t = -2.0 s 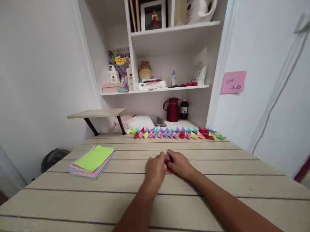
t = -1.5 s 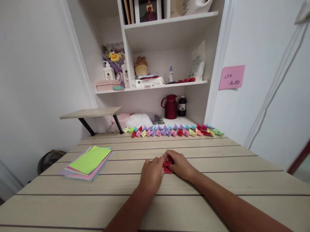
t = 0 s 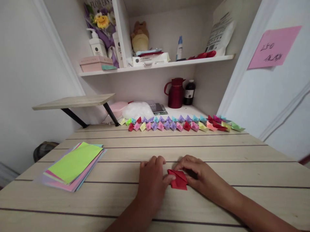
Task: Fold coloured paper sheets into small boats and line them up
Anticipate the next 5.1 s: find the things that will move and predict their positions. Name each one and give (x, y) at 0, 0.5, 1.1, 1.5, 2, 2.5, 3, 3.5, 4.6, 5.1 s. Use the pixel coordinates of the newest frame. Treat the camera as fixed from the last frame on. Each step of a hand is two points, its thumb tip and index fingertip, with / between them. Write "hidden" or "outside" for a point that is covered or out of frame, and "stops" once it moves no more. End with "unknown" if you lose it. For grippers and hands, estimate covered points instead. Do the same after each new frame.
left hand: (172, 177)/(167, 167) (168, 175)/(168, 170) (162, 173)/(163, 169) (164, 176)/(172, 178) (162, 176)/(164, 172) (165, 176)/(172, 172) (164, 176)/(167, 178) (165, 174)/(170, 174) (164, 177)/(163, 165) (163, 176)/(165, 169)
right hand: (182, 176)/(176, 176) (186, 177)/(176, 180) (184, 179)/(176, 185) (186, 179)/(175, 183) (192, 181)/(181, 183) (187, 181)/(178, 182) (179, 199)/(168, 173) (179, 179)/(172, 179) (174, 173)/(179, 177) (173, 169)/(179, 174)

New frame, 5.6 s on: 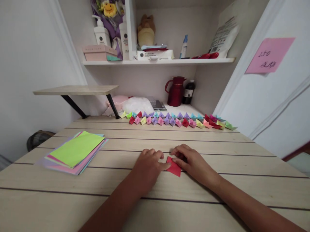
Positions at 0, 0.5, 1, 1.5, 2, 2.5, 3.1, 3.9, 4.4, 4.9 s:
red folded paper: (173, 167) (173, 168) (173, 168) (174, 171) (172, 169) (175, 157) (173, 153) (176, 147) (177, 155) (174, 159)
left hand: (163, 167)/(170, 168) (156, 173)/(168, 169) (177, 173)/(170, 162) (174, 169)/(169, 163) (170, 165)/(170, 162) (170, 155)/(173, 155) (169, 155)/(171, 143) (174, 151)/(170, 158) (175, 159)/(170, 161) (156, 150)/(164, 148)
right hand: (176, 159)/(172, 156) (175, 160)/(170, 155) (176, 163)/(171, 157) (176, 165)/(173, 161) (176, 160)/(178, 167) (173, 158)/(172, 157) (180, 155)/(175, 159) (179, 152)/(181, 157) (176, 158)/(179, 161) (176, 157)/(178, 162)

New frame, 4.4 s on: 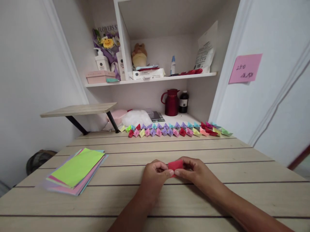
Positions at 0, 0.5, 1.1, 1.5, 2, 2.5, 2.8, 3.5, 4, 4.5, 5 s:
red folded paper: (175, 167) (173, 171) (174, 175) (173, 172) (173, 171) (173, 171) (172, 171) (174, 170) (171, 172) (156, 155) (160, 151)
left hand: (173, 171)/(169, 174) (155, 163)/(162, 161) (165, 178)/(171, 178) (169, 174)/(169, 179) (171, 170)/(166, 174) (167, 169)/(166, 169) (168, 172)/(170, 170) (170, 171)/(165, 171) (172, 177)/(170, 170) (159, 157)/(159, 159) (162, 158)/(160, 154)
right hand: (174, 171)/(178, 173) (175, 169)/(178, 174) (180, 179)/(178, 178) (177, 171)/(180, 176) (176, 168)/(180, 174) (178, 170)/(171, 169) (176, 172)/(172, 172) (181, 170)/(177, 170) (175, 177)/(177, 172) (157, 155)/(161, 156) (164, 156)/(168, 154)

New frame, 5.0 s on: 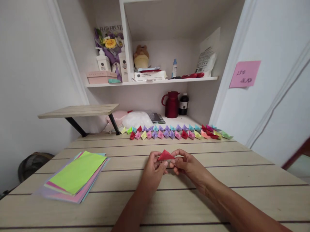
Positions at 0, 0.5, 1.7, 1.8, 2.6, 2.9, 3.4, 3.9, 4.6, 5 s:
red folded paper: (166, 155) (171, 164) (170, 169) (170, 170) (171, 155) (169, 158) (172, 164) (174, 167) (174, 169) (172, 173)
left hand: (168, 162)/(165, 158) (171, 168)/(170, 170) (173, 167)/(170, 168) (173, 166)/(169, 167) (173, 162)/(169, 157) (166, 161)/(166, 166) (168, 161)/(169, 170) (170, 164)/(170, 174) (171, 163)/(173, 170) (169, 161)/(176, 164)
right hand: (171, 160)/(173, 158) (172, 161)/(170, 157) (171, 171)/(171, 169) (172, 172)/(173, 172) (174, 158)/(174, 166) (169, 161)/(173, 170) (177, 159)/(168, 151) (178, 167)/(169, 160) (175, 169)/(170, 165) (171, 168)/(168, 166)

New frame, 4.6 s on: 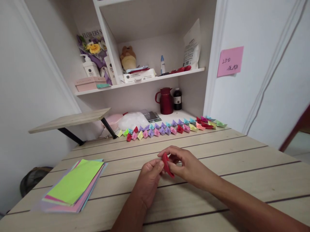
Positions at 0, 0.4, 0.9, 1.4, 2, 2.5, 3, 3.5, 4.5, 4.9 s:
red folded paper: (167, 166) (165, 170) (165, 166) (160, 169) (163, 166) (162, 165) (166, 150) (162, 156) (162, 158) (163, 160)
left hand: (164, 161)/(167, 167) (162, 159)/(170, 160) (162, 162)/(163, 158) (159, 164)/(157, 157) (161, 161)/(160, 154) (160, 160)/(158, 152) (158, 157)/(149, 147) (159, 158)/(160, 165) (160, 159)/(160, 165) (159, 158)/(159, 151)
right hand: (167, 165)/(162, 163) (163, 165)/(161, 164) (168, 163)/(164, 166) (165, 169)/(157, 173) (162, 169)/(169, 170) (160, 164)/(167, 169) (168, 150)/(171, 155) (162, 157)/(167, 162) (162, 158)/(165, 166) (165, 161)/(169, 169)

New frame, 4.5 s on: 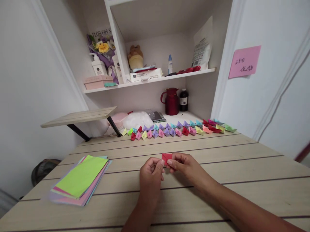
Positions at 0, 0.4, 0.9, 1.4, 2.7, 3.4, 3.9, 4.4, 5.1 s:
red folded paper: (167, 159) (168, 162) (165, 162) (170, 166) (169, 168) (171, 169) (168, 170) (169, 172) (171, 174)
left hand: (164, 160)/(165, 166) (164, 159)/(164, 152) (162, 160)/(164, 163) (166, 165)/(170, 164) (164, 170)/(165, 164) (164, 170)/(161, 165) (169, 174)/(166, 168) (171, 175)/(164, 165) (175, 180)/(169, 174)
right hand: (167, 160)/(170, 168) (170, 163)/(174, 171) (172, 151)/(170, 152) (173, 163)/(173, 167) (173, 164)/(170, 162) (175, 166)/(171, 160) (174, 168)/(170, 165) (175, 174)/(172, 173) (176, 177)/(174, 172)

